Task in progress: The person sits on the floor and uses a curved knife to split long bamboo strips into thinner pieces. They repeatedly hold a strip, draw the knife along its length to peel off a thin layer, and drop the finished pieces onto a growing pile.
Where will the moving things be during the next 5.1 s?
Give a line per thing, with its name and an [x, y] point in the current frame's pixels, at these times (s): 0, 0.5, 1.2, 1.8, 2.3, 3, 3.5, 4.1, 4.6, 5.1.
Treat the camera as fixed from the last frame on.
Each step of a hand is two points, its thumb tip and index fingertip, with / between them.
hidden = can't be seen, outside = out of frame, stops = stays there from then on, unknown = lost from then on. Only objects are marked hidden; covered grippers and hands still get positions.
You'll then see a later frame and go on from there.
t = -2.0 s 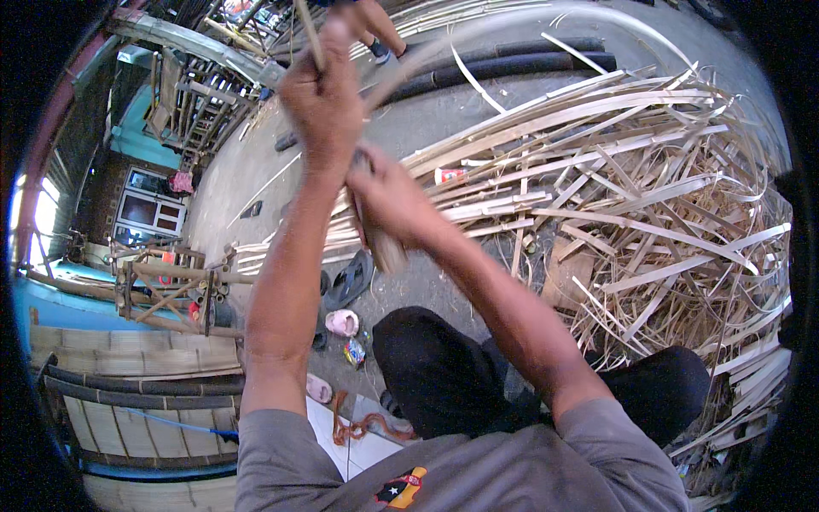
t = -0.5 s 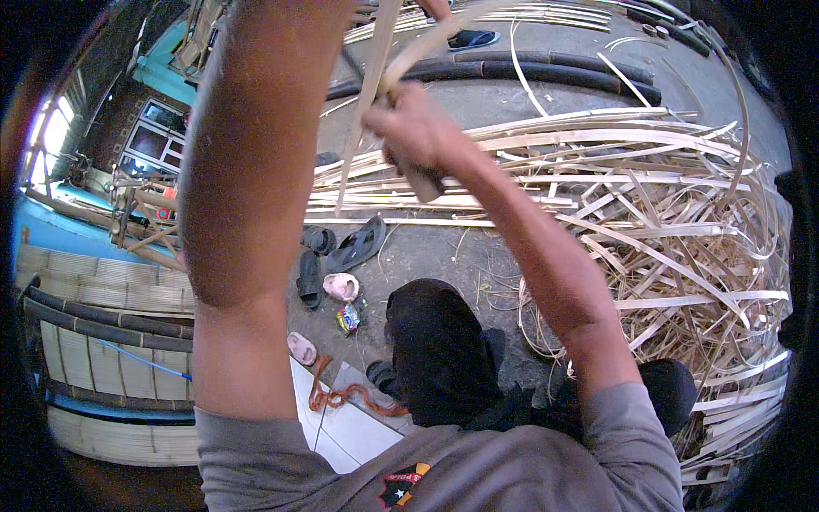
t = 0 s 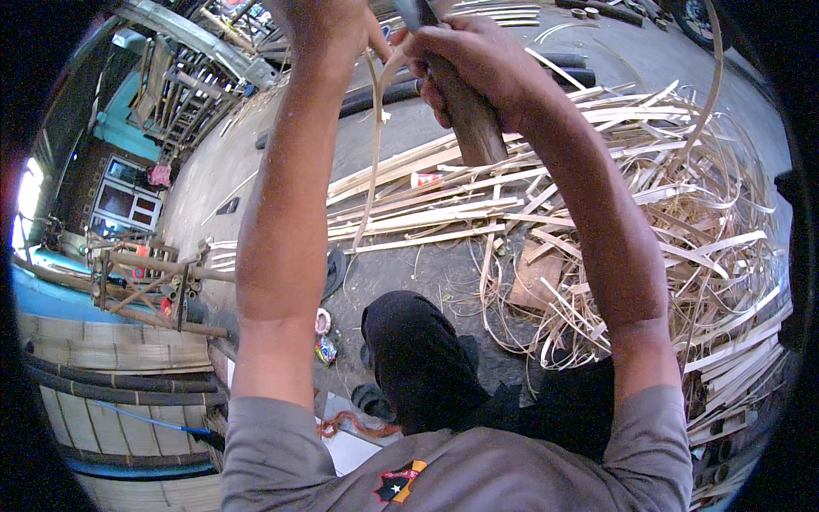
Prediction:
wooden-handled knife: [438, 58] [426, 110] [343, 120] [334, 151] outside [283, 192] outside [224, 158] [266, 225] [305, 150]
long bamboo strip: [376, 102] [378, 90] [283, 78] [152, 38] [108, 89] [110, 117] [87, 146] [76, 151] [150, 181] [188, 90]
thin peeled bamboo strip: [394, 61] [408, 37] outside outside outside outside outside outside outside [281, 27]
left hand: outside outside outside [155, 7]/[185, 30] [106, 77]/[138, 85] [107, 101]/[142, 108] [88, 123]/[127, 132] [72, 132]/[103, 124] [65, 115]/[90, 130] [198, 70]/[223, 100]
right hand: [409, 43]/[404, 56] [403, 98]/[405, 111] [346, 150]/[363, 153] [345, 165]/[370, 184] [310, 47]/[326, 81] [282, 190]/[315, 201] outside/[236, 9] [232, 164]/[263, 185] [286, 243]/[307, 239] [320, 165]/[333, 147]

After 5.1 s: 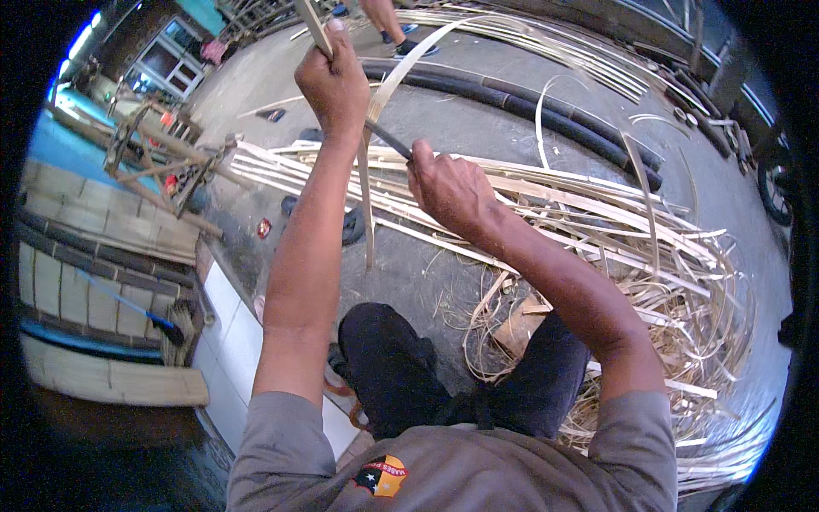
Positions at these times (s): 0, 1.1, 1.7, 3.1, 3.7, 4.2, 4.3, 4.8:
wooden-handled knife: [403, 151] [371, 165] [393, 161] [409, 168] [387, 228] [381, 220] [396, 191] [402, 179]
long bamboo strip: [317, 36] [413, 103] [346, 107] [309, 149] [280, 172] stops
thin peeled bamboo strip: [448, 28] [448, 95] [381, 113] [372, 142] [390, 149] [362, 148] [353, 163] [357, 156]
left hand: [340, 23]/[349, 64] [424, 101]/[408, 115] [354, 94]/[366, 114] [317, 137]/[345, 161] [288, 154]/[310, 178] [291, 158]/[312, 182] stops
right hand: [412, 173]/[429, 161] [378, 194]/[392, 197] [373, 167]/[382, 168] [402, 184]/[409, 199] [387, 233]/[399, 253] [381, 229]/[398, 244] [388, 215]/[398, 227] [388, 204]/[393, 216]

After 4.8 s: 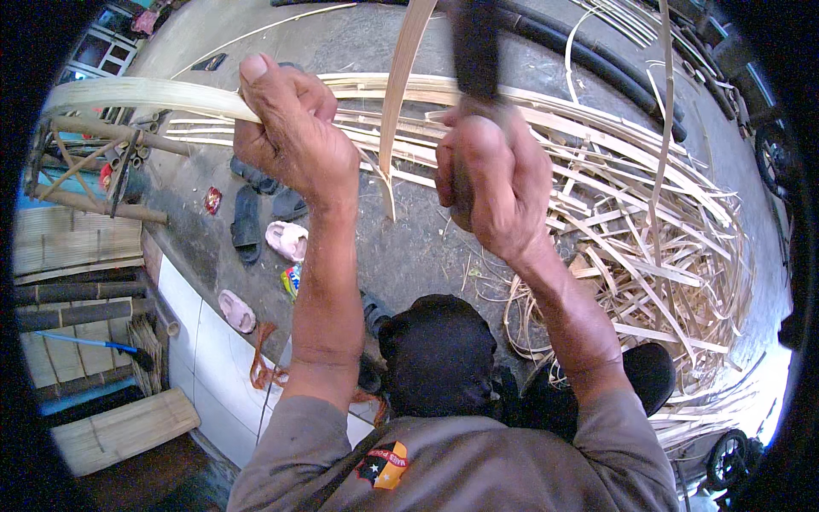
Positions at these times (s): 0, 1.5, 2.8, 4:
wooden-handled knife: [477, 100] [409, 184] [408, 219] [412, 229]
long bamboo strip: [224, 104] [367, 60] [249, 167] [520, 87]
thin peeled bamboo strip: [409, 45] [417, 40] [454, 81] hidden
left hand: [252, 58]/[305, 103] [395, 51]/[392, 99] [262, 122]/[299, 154] [456, 173]/[447, 173]
right hand: [458, 145]/[452, 166] [407, 198]/[425, 187] [407, 226]/[421, 225] [411, 233]/[414, 226]

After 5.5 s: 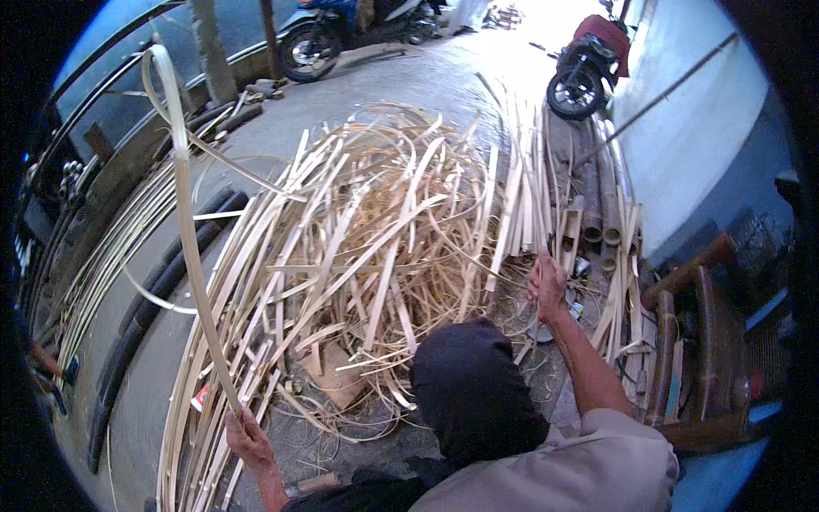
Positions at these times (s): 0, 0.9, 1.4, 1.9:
long bamboo strip: [183, 192] [392, 317] [393, 394] [427, 381]
thin peeled bamboo strip: [540, 192] [538, 172] [497, 170] [497, 170]
left hand: [242, 411]/[243, 414] [266, 394]/[258, 395] [245, 457]/[232, 445] [370, 432]/[351, 407]
right hand: [543, 249]/[538, 270] [529, 255]/[526, 268] [522, 257]/[528, 261] [477, 222]/[481, 222]

